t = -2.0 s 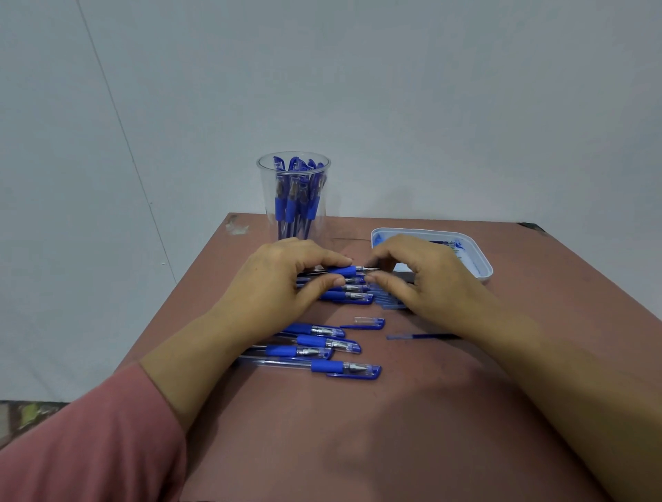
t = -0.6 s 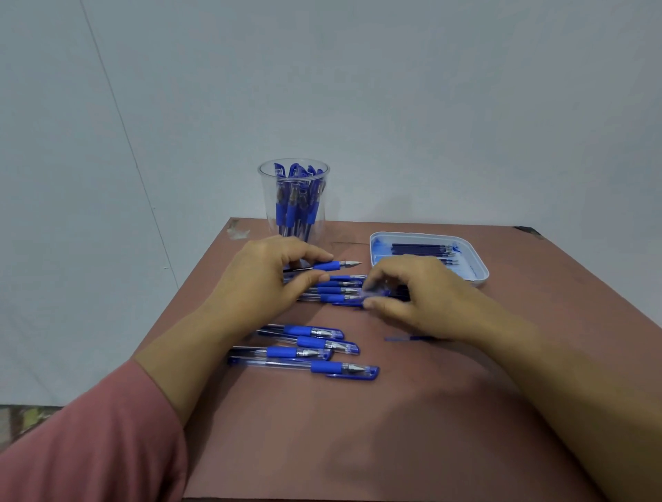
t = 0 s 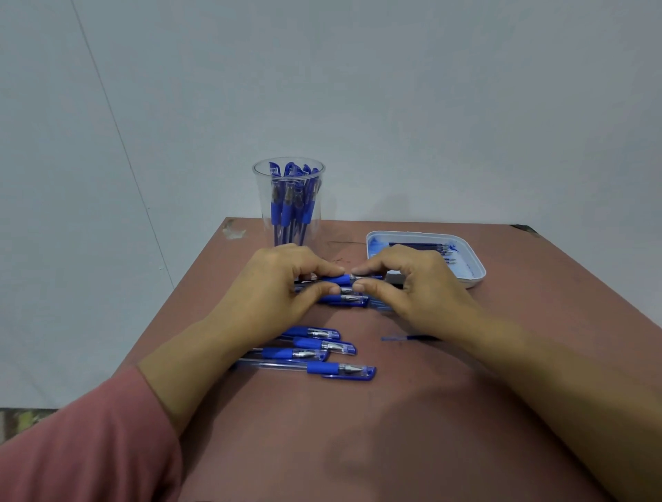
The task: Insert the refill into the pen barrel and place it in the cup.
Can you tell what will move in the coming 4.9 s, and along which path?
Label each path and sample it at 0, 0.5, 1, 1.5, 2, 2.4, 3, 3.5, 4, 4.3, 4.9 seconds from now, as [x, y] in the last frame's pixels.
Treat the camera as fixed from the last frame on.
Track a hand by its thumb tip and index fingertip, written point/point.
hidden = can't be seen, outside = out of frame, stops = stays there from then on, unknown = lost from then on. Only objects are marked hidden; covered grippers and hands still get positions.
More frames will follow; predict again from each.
blue gel pen: [329, 281] [352, 265] [378, 174] [309, 164] hidden hidden hidden hidden hidden hidden hidden
clear and blue pen cap: [364, 278] [390, 259] [432, 168] [328, 130] hidden hidden hidden hidden hidden hidden hidden
blue gel pen: [324, 299] [324, 299] [324, 299] [324, 299] [324, 299] [324, 299] [322, 289] [335, 274] [332, 274] [334, 274] [327, 280]
clear and blue pen cap: [354, 301] [354, 301] [354, 301] [354, 301] [354, 301] [354, 301] [357, 289] [376, 267] [370, 269] [372, 269] [375, 290]
left hand: [335, 286]/[345, 266] [338, 327]/[313, 249] [330, 376]/[308, 275] [328, 376]/[309, 274] [330, 373]/[310, 274] [331, 368]/[310, 274] [335, 333]/[322, 272] [344, 279]/[353, 264] [343, 277]/[352, 261] [349, 274]/[364, 264] [347, 287]/[351, 267]
right hand: [354, 283]/[347, 270] [378, 265]/[376, 261] [416, 171]/[416, 160] [329, 131]/[333, 115] [336, 221]/[330, 196] [343, 303]/[343, 289] [351, 293]/[345, 283] [365, 274]/[365, 265] [365, 272]/[363, 269] [371, 271]/[368, 267] [378, 287]/[379, 288]

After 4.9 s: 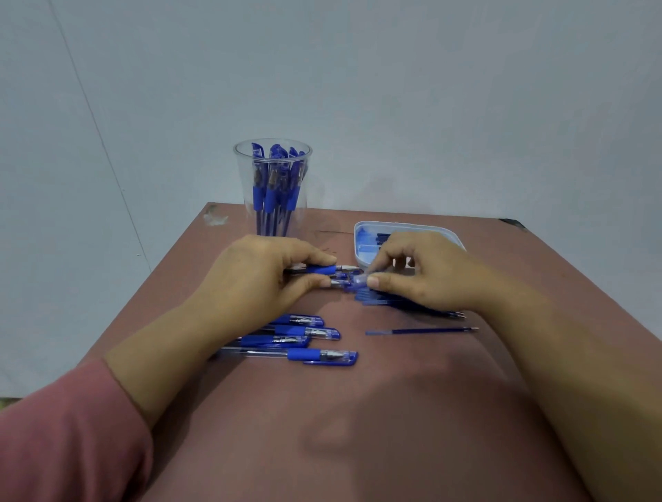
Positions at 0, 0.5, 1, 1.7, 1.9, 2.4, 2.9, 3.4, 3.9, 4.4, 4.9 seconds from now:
blue gel pen: [309, 270] [305, 267] [303, 269] [302, 269] [303, 269] [302, 269] [287, 260] [294, 265] stops
clear and blue pen cap: [360, 282] [351, 312] stops
silver cone pen tip: [349, 269] [345, 264] [343, 267] [343, 268] [342, 266] [341, 267] [343, 294] [340, 300] stops
blue ink refill: hidden hidden hidden hidden hidden hidden [325, 259] [336, 263] [351, 265] [367, 265] [376, 265]
left hand: [331, 279]/[336, 258] [318, 275]/[331, 253] [321, 275]/[331, 254] [322, 275]/[332, 254] [324, 275]/[336, 252] [322, 273]/[332, 252] [302, 267]/[313, 250] [312, 273]/[322, 253] [318, 274]/[328, 254] stops
right hand: [364, 279]/[365, 280] [359, 278]/[348, 275] [338, 274]/[342, 260] [339, 275]/[341, 262] [343, 257]/[342, 273] [340, 267]/[336, 264] [345, 288]/[332, 291] [345, 266]/[343, 250] [345, 273]/[334, 255] [351, 272]/[337, 259] [359, 266]/[346, 257]

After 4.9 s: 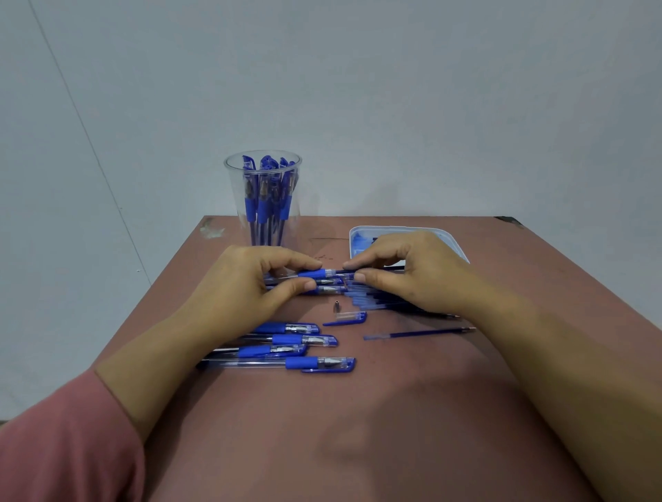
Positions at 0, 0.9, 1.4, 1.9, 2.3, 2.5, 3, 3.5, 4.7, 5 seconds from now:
blue gel pen: [293, 275] [287, 271] [286, 270] [288, 270] [286, 270] [285, 270] [282, 267] [282, 265] [291, 277] [291, 279]
blue ink refill: [370, 270] [400, 284] hidden hidden hidden hidden hidden hidden hidden hidden
blue ink refill: hidden [390, 255] [390, 255] [396, 259] [396, 252] [393, 252] [370, 265] [368, 265] [349, 271] [338, 274]
left hand: [314, 283]/[323, 264] [306, 279]/[316, 258] [307, 278]/[316, 258] [309, 276]/[320, 256] [305, 275]/[313, 256] [303, 274]/[310, 258] [303, 272]/[310, 253] [302, 271]/[311, 250] [314, 283]/[322, 266] [315, 285]/[323, 267]
right hand: [354, 272]/[339, 264] [391, 293]/[383, 282] [404, 254]/[394, 243] [400, 262]/[398, 258] [392, 245]/[392, 245] [378, 259]/[374, 253] [369, 272]/[365, 264] [369, 269]/[368, 267] [354, 278]/[342, 258] [348, 284]/[336, 269]

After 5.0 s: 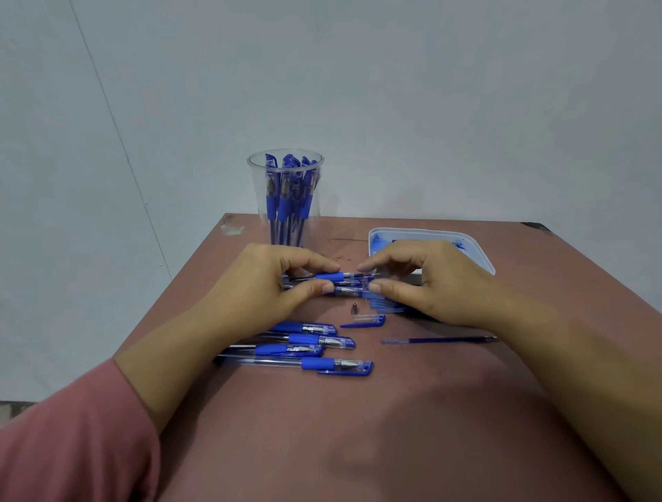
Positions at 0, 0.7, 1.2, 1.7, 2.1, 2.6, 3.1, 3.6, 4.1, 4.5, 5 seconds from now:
blue gel pen: [309, 278] [300, 267] [302, 267] [309, 274] [311, 275] [312, 275] [313, 275] [300, 265] [306, 271] [322, 275] [356, 264]
clear and blue pen cap: [366, 321] [366, 321] [366, 321] [366, 321] [366, 321] [366, 321] [366, 321] [360, 323] [373, 271] [363, 271] [398, 257]
silver cone pen tip: [354, 308] [353, 308] [368, 261] [350, 272] [352, 272] [355, 273] [355, 272] [340, 263] [345, 270] hidden hidden
blue ink refill: [358, 275] [340, 263] [342, 264] hidden hidden hidden hidden hidden hidden hidden hidden
left hand: [333, 286]/[342, 268] [317, 273]/[326, 255] [320, 275]/[330, 257] [329, 281]/[339, 264] [330, 282]/[339, 265] [331, 283]/[340, 264] [332, 281]/[341, 261] [314, 274]/[323, 256] [321, 280]/[333, 261] [332, 281]/[338, 265] [341, 317]/[332, 249]
right hand: [367, 286]/[356, 270] [349, 304]/[332, 298] [366, 267]/[362, 260] [346, 271]/[345, 272] [351, 273]/[342, 269] [353, 281]/[346, 264] [353, 275]/[348, 267] [356, 324]/[352, 310] [365, 275]/[364, 267] [354, 275]/[350, 267] [387, 258]/[390, 257]

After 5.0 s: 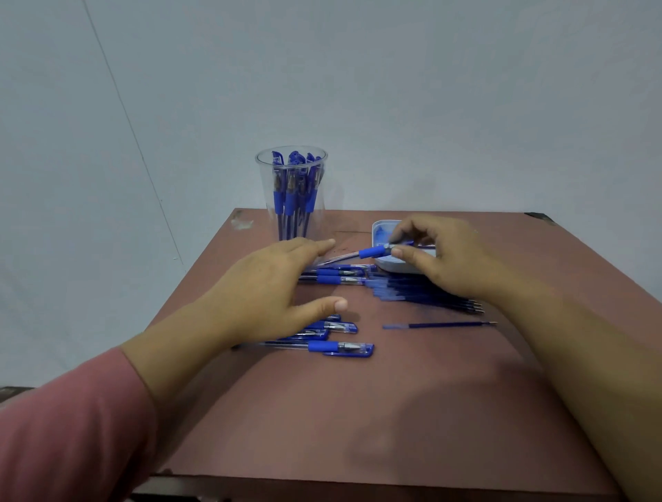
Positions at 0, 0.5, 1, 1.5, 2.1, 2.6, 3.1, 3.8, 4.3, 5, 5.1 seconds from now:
blue gel pen: [359, 255] [382, 191] [320, 132] hidden hidden hidden hidden hidden hidden hidden hidden
clear and blue pen cap: [398, 247] [436, 184] [358, 111] hidden hidden hidden hidden hidden hidden hidden hidden
blue gel pen: [320, 279] [320, 279] [320, 279] [320, 279] [318, 279] [324, 254] [330, 267] [311, 266] stops
clear and blue pen cap: [354, 281] [354, 281] [354, 281] [354, 281] [351, 280] [362, 249] [364, 262] [384, 263] [358, 309] [363, 308] [363, 308]
silver cone pen tip: hidden hidden hidden hidden hidden hidden hidden [341, 259] [348, 270] stops
left hand: [344, 302]/[335, 240] [331, 347]/[319, 275] [330, 346]/[319, 277] [329, 344]/[319, 276] [330, 344]/[319, 277] [330, 291]/[328, 242] [338, 273]/[349, 257] [331, 272]/[342, 254] stops
right hand: [388, 249]/[390, 248] [426, 188]/[424, 180] [354, 110]/[370, 94] [327, 159]/[320, 150] [342, 279]/[346, 274] [357, 246]/[357, 248] [361, 267]/[350, 253] [387, 266]/[389, 259] [354, 306]/[354, 294] [351, 273]/[341, 257] [347, 275]/[341, 254]

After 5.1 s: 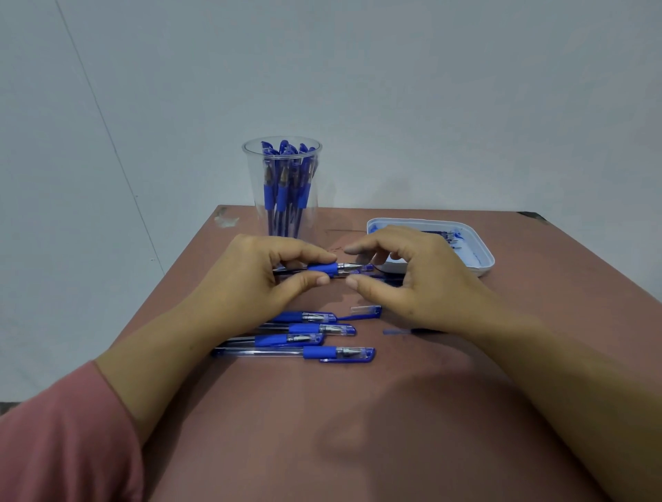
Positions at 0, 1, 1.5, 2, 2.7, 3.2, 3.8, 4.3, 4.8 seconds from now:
blue gel pen: [310, 270] [310, 273] [310, 273] [307, 272] [293, 264] [313, 274] [310, 272] [314, 274] [303, 266]
silver cone pen tip: [349, 267] [349, 271] [349, 270] [345, 270] [354, 297] stops
blue ink refill: hidden hidden hidden hidden [332, 260] [351, 270] [365, 268] [384, 268] [418, 260]
left hand: [328, 278]/[337, 255] [326, 279]/[338, 258] [328, 280]/[339, 259] [327, 278]/[336, 257] [312, 273]/[320, 252] [336, 281]/[345, 262] [333, 279]/[341, 260] [339, 282]/[349, 263] [323, 275]/[334, 255]
right hand: [346, 277]/[339, 254] [344, 276]/[340, 268] [343, 277]/[339, 256] [344, 262]/[341, 264] [353, 292]/[337, 294] [347, 275]/[339, 262] [370, 271]/[358, 265] [371, 274]/[362, 253] [413, 265]/[404, 257]

